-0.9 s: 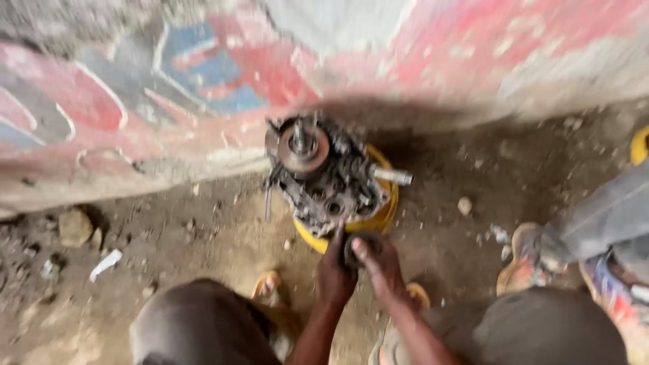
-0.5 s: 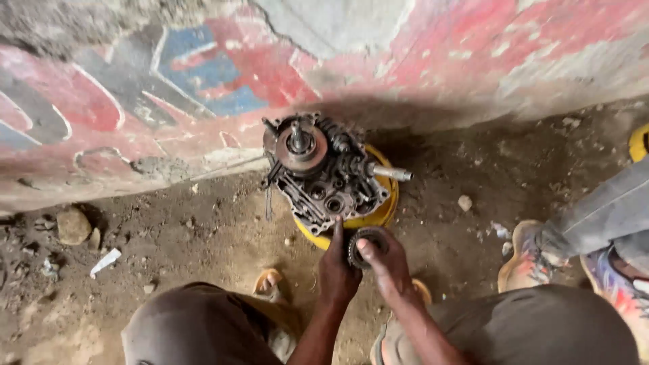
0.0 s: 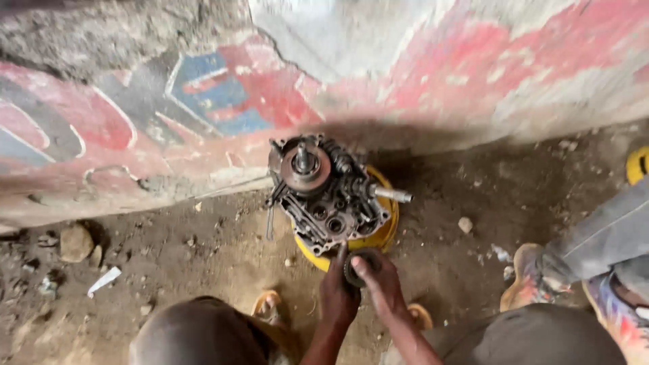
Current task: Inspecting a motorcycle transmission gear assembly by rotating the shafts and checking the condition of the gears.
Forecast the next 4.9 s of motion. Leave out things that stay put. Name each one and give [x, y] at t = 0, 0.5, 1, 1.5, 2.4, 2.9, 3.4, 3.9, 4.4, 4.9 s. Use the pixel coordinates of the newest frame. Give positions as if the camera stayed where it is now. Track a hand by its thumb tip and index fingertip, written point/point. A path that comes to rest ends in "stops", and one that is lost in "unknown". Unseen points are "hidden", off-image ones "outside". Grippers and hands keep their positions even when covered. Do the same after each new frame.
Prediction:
metal transmission gear shaft assembly: [361, 268] [372, 261] [447, 244] [414, 239] [314, 240] [341, 230] [325, 234] [377, 240] [321, 237] [326, 228]
left hand: [353, 265]/[346, 242] [363, 271]/[348, 238] [401, 276]/[378, 200] [377, 258]/[374, 214] [265, 203]/[324, 192] [307, 217]/[328, 207] [285, 222]/[318, 195] [334, 242]/[364, 204] [279, 206]/[284, 191] [277, 198]/[294, 181]
right hand: [354, 260]/[351, 255] [384, 251]/[376, 243] [513, 231]/[441, 215] [462, 218]/[404, 216] [313, 308]/[320, 201] [323, 266]/[351, 194] [359, 268]/[375, 222] [409, 190]/[399, 200] [362, 228]/[356, 233] [356, 233]/[348, 240]

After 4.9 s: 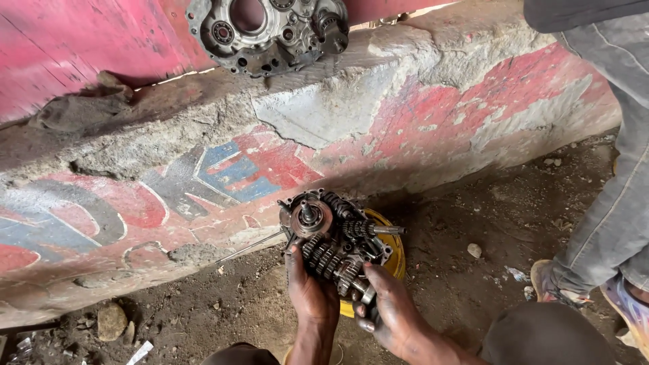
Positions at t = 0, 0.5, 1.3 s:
metal transmission gear shaft assembly: [338, 268] [326, 260] [309, 245]
left hand: [293, 247]/[306, 232] [317, 238]/[307, 235] [304, 215]/[298, 215]
right hand: [364, 268]/[359, 276] [336, 289]/[338, 249] [319, 266]/[311, 255]

